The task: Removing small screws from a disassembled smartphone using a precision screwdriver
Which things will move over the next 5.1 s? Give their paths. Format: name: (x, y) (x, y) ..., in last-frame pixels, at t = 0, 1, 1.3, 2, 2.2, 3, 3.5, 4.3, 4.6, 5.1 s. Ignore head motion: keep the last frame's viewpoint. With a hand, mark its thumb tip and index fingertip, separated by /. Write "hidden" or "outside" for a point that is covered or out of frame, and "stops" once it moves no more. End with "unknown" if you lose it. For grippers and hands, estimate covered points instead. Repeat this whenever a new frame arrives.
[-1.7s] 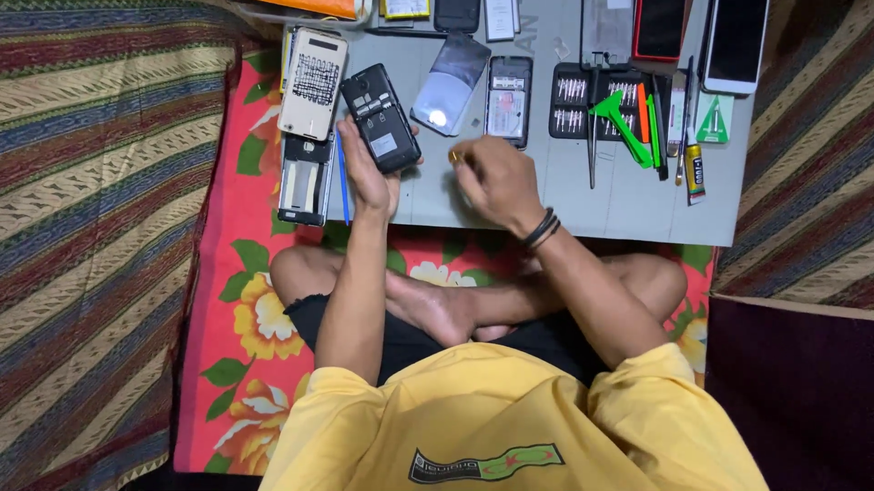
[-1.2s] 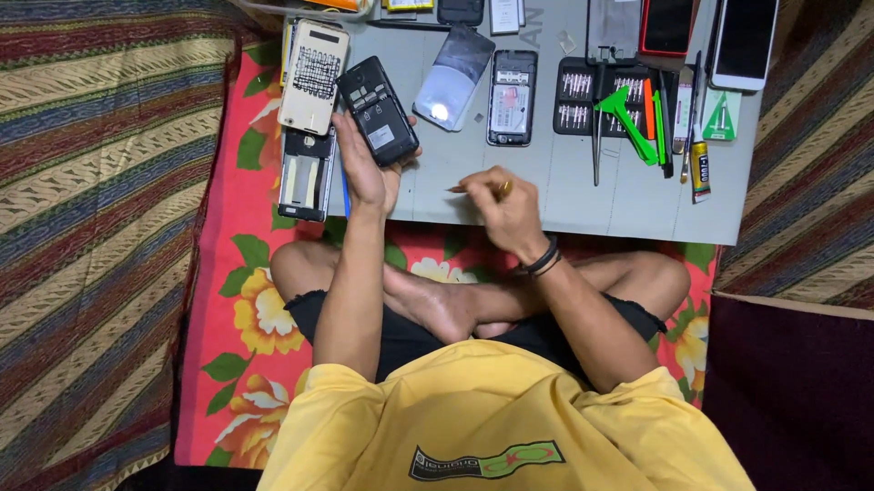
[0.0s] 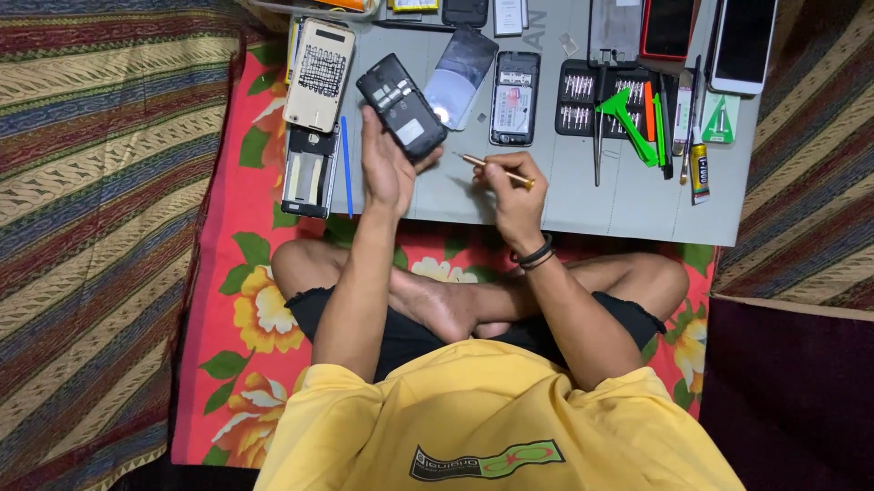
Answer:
black smartphone with back cover removed: (402, 108) (420, 114) stops
gold precision screwdriver: (493, 169) (482, 169) (482, 171) (479, 175) (478, 174) (477, 175) (479, 170) (475, 178) stops
left hand: (361, 108)/(402, 102) (389, 124)/(421, 111) (389, 123)/(420, 111) (388, 123)/(426, 111) (386, 123)/(425, 111) (408, 126)/(410, 105) (407, 125)/(412, 106) (420, 133)/(411, 106) (420, 135)/(410, 106) (428, 149)/(409, 107)
right hand: (490, 166)/(488, 163) (472, 163)/(473, 164) (470, 164)/(470, 164) (467, 169)/(469, 167) (466, 169)/(468, 167) (468, 169)/(468, 168) (472, 165)/(471, 164) (467, 174)/(468, 168) stops

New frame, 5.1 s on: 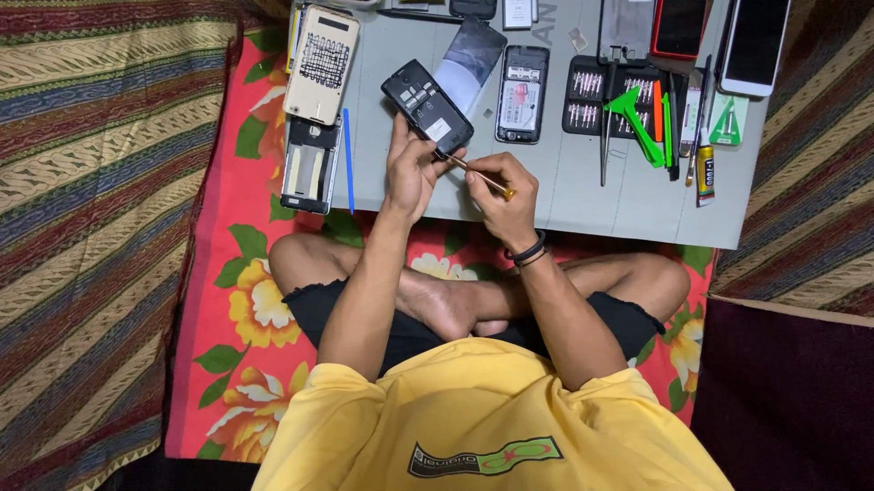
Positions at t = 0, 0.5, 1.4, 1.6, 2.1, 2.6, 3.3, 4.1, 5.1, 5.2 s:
gold precision screwdriver: (479, 176) (480, 176) (486, 172) (483, 173) (485, 174) (483, 168) (466, 151) (457, 146) hidden hidden
left hand: (433, 145)/(414, 102) (441, 160)/(409, 102) (442, 161)/(409, 101) (442, 160)/(410, 100) (443, 163)/(412, 100) (444, 162)/(410, 101) (439, 141)/(409, 103) stops
right hand: (471, 171)/(472, 164) (471, 172)/(471, 165) (480, 171)/(480, 164) (476, 172)/(476, 164) (478, 169)/(477, 165) (475, 163)/(473, 162) (467, 155)/(467, 149) (462, 142)/(479, 135) (465, 133)/(463, 130) (459, 135)/(468, 131)

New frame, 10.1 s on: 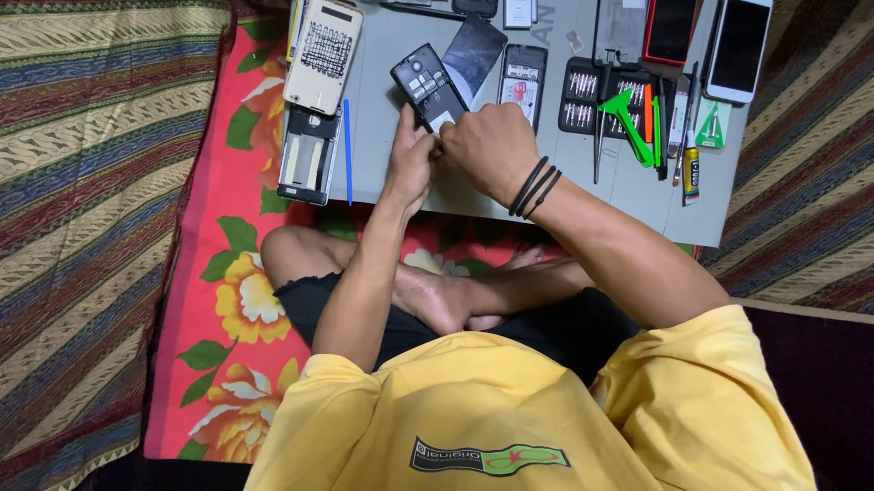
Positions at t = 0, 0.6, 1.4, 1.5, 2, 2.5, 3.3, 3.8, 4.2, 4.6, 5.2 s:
black smartphone with back cover removed: (432, 93) (427, 93) (435, 100) (435, 99) (437, 102) (438, 103) (437, 101) (437, 102) (439, 104) (441, 103) (453, 107)
gold precision screwdriver: hidden hidden (514, 116) (523, 122) (516, 139) (515, 137) (489, 131) hidden hidden hidden hidden
left hand: (442, 139)/(410, 99) (441, 131)/(417, 93) (436, 141)/(427, 95) (435, 143)/(426, 96) (443, 141)/(423, 98) (445, 139)/(424, 98) (443, 144)/(429, 98) (447, 138)/(434, 101) (448, 140)/(433, 101) (449, 140)/(434, 98) (462, 128)/(446, 99)
right hand: (460, 141)/(470, 138) (469, 143)/(460, 137) (503, 119)/(513, 105) (513, 125)/(525, 114) (508, 140)/(510, 135) (506, 137)/(507, 134) (499, 118)/(509, 115) (494, 118)/(513, 126) (489, 118)/(512, 123) (498, 117)/(511, 125) (514, 128)/(507, 123)

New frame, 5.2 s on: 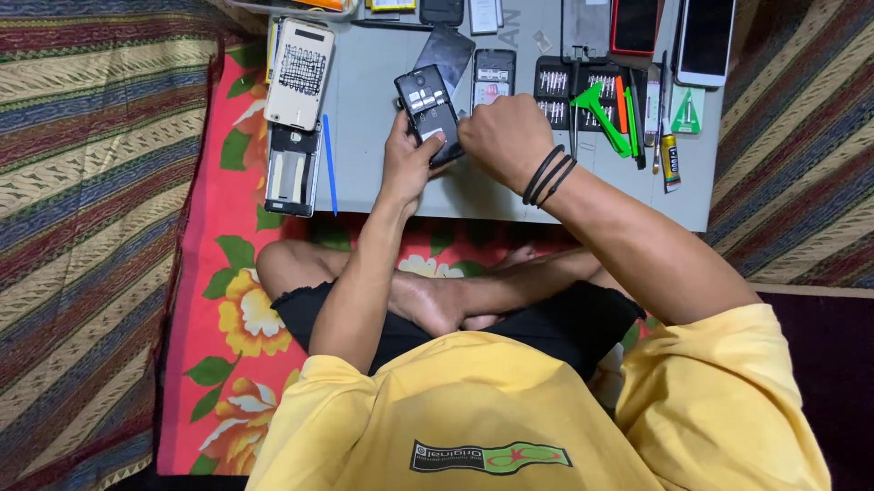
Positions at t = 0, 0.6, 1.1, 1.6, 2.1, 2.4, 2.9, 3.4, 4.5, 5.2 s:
right hand: (491, 131)/(484, 127) (490, 138)/(481, 132) (492, 136)/(480, 133) (498, 139)/(484, 134) (493, 143)/(489, 134) (495, 140)/(485, 132) (500, 141)/(496, 142) (497, 140)/(500, 143) (495, 140)/(480, 134) (494, 142)/(485, 141)

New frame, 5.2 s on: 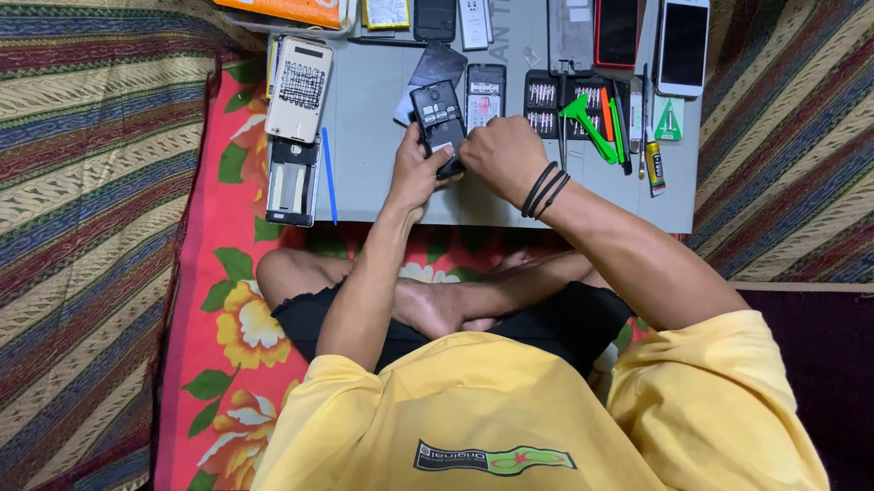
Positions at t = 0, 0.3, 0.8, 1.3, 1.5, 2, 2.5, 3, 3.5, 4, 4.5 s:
black smartphone with back cover removed: (441, 128) (441, 127) (443, 129) (445, 130) (445, 130) (446, 132) (448, 133) (450, 133) (453, 135) (457, 139) (458, 143)
gold precision screwdriver: hidden hidden (514, 120) (498, 124) (495, 122) (489, 122) hidden hidden hidden hidden hidden
left hand: (452, 148)/(438, 124) (451, 148)/(437, 120) (449, 152)/(440, 119) (454, 151)/(439, 119) (454, 151)/(440, 121) (451, 157)/(443, 124) (452, 158)/(446, 124) (453, 158)/(447, 124) (456, 160)/(450, 124) (458, 162)/(454, 127) (472, 154)/(462, 129)
right hand: (494, 150)/(485, 149) (497, 150)/(488, 150) (506, 122)/(511, 113) (488, 129)/(489, 121) (485, 126)/(486, 120) (484, 121)/(489, 116) (482, 101)/(485, 102) (485, 104)/(494, 106) (485, 106)/(496, 114) (493, 114)/(503, 122) (502, 118)/(504, 123)

